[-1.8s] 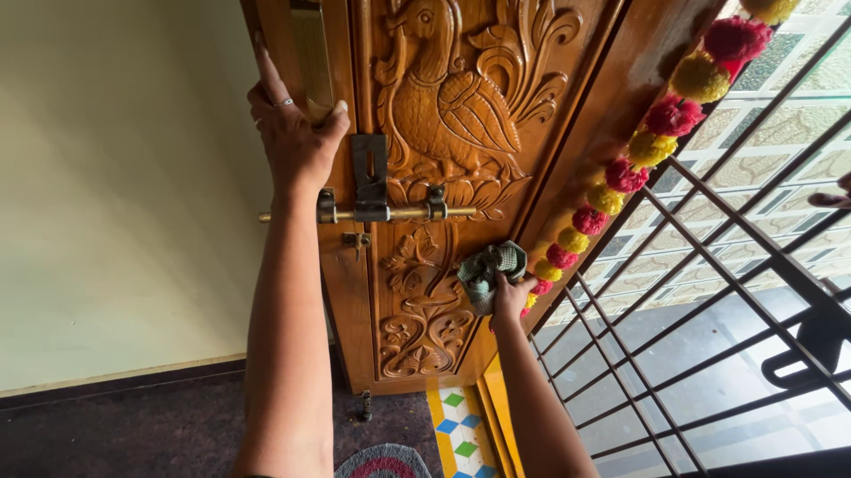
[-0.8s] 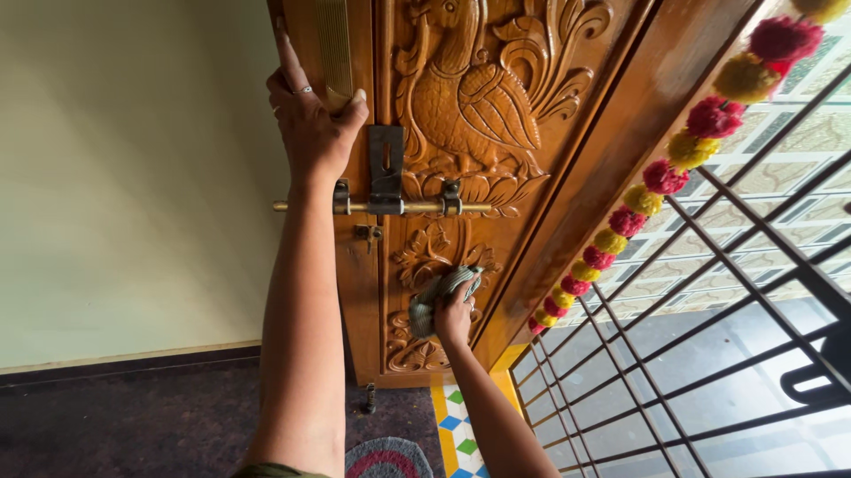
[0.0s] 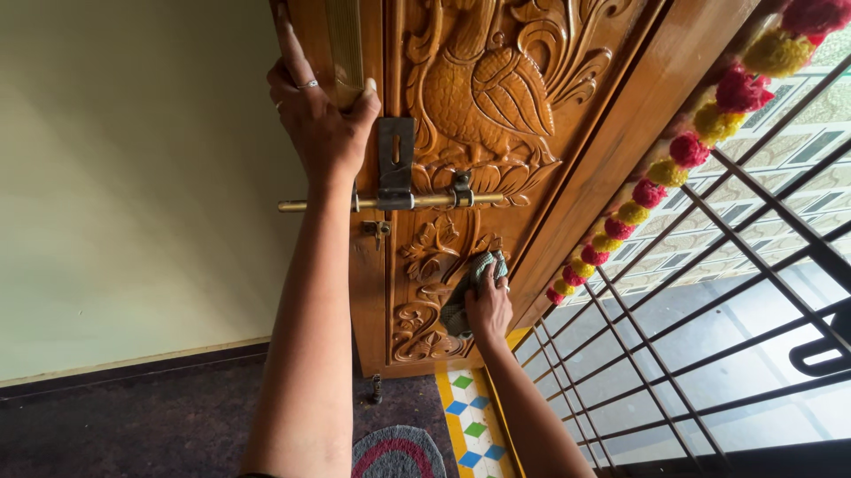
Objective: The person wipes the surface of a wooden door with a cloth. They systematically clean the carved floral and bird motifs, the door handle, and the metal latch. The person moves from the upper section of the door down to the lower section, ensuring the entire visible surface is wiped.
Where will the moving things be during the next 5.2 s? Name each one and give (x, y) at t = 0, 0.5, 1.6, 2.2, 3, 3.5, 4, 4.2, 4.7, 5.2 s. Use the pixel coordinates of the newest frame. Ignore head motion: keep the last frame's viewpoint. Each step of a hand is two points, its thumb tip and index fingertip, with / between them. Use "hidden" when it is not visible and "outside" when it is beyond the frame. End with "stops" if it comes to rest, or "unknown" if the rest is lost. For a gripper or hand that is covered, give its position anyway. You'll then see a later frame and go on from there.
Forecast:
green checked cloth: (473, 287) (495, 278) (503, 279) (536, 248) (439, 296) (456, 290) (427, 292) (401, 299) (482, 300) (440, 309)
right hand: (476, 292)/(497, 259) (493, 287)/(494, 271) (515, 280)/(495, 259) (531, 251)/(561, 233) (421, 310)/(460, 299) (456, 285)/(469, 274) (406, 296)/(447, 290) (390, 295)/(409, 287) (477, 300)/(487, 286) (424, 309)/(433, 301)

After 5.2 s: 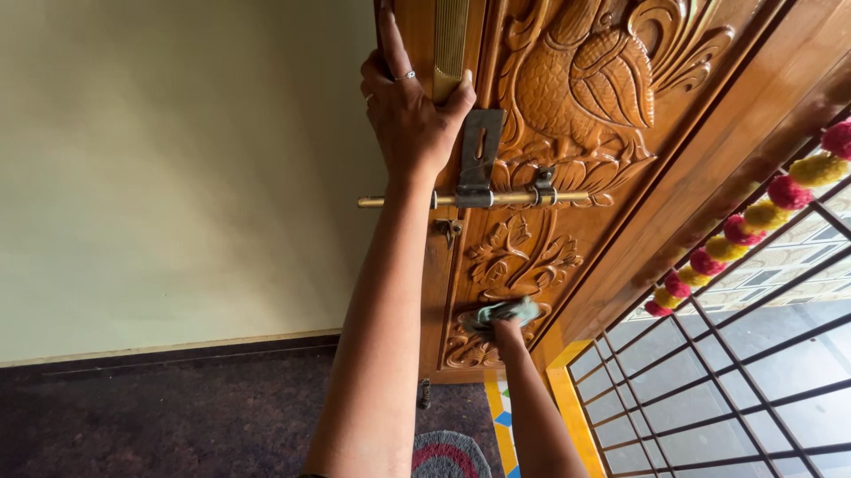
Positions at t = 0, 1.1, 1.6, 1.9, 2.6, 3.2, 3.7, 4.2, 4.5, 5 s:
green checked cloth: (501, 315) (519, 232) (444, 287) (449, 237) (449, 247) (456, 313) (546, 293) (616, 248) (674, 177) (779, 51)
left hand: (466, 74)/(379, 12) (465, 72)/(384, 19) (469, 75)/(398, 31) (471, 74)/(396, 28) (468, 74)/(391, 29) (465, 74)/(385, 24) (468, 81)/(381, 17) (465, 82)/(379, 13) (460, 89)/(379, 17) (455, 88)/(380, 35)
right hand: (485, 314)/(494, 305) (513, 265)/(519, 222) (459, 308)/(436, 297) (428, 275)/(423, 262) (404, 276)/(397, 247) (440, 342)/(435, 329) (541, 317)/(530, 305) (607, 266)/(588, 261) (690, 187)/(678, 165) (762, 88)/(736, 75)

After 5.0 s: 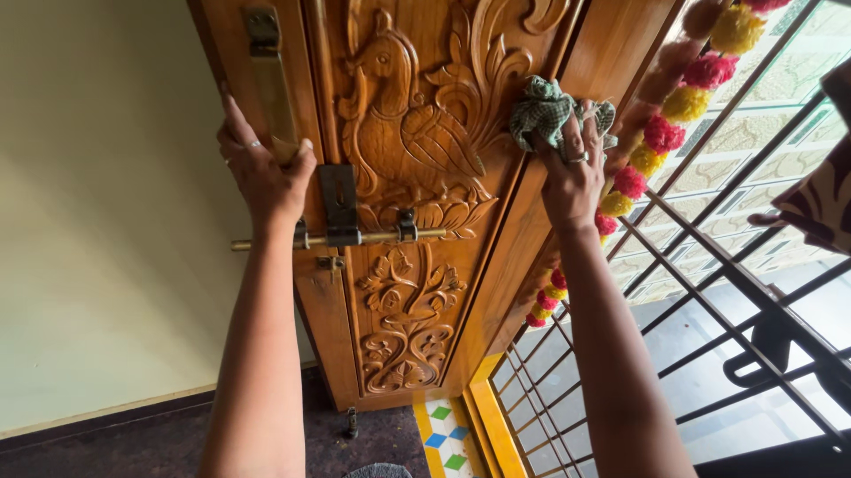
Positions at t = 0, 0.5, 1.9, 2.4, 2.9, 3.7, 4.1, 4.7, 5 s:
green checked cloth: (556, 118) (527, 198) (477, 329) (467, 350) (460, 341) (426, 321) (430, 310) (491, 62) (496, 65)
left hand: (307, 146)/(226, 104) (306, 143)/(228, 109) (285, 136)/(240, 114) unknown
right hand: (551, 145)/(532, 135) (500, 231)/(506, 209) (457, 355)/(462, 330) (461, 386)/(460, 358) (459, 359)/(456, 339) (428, 322)/(443, 312) (448, 304)/(438, 302) (469, 144)/(483, 72) (476, 148)/(479, 66)

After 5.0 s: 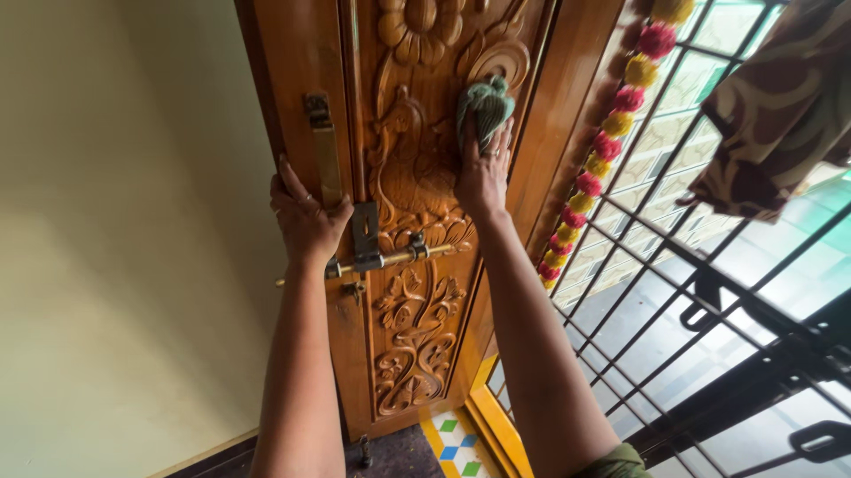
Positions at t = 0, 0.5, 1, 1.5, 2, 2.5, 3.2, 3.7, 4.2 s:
green checked cloth: (485, 110) (479, 121) (643, 78) hidden hidden hidden hidden hidden hidden
left hand: (346, 197)/(278, 159) (345, 204)/(280, 167) (470, 130)/(442, 77) (795, 115)/(850, 39) unknown
right hand: (475, 173)/(473, 112) (475, 181)/(467, 128) (626, 161)/(642, 85) unknown

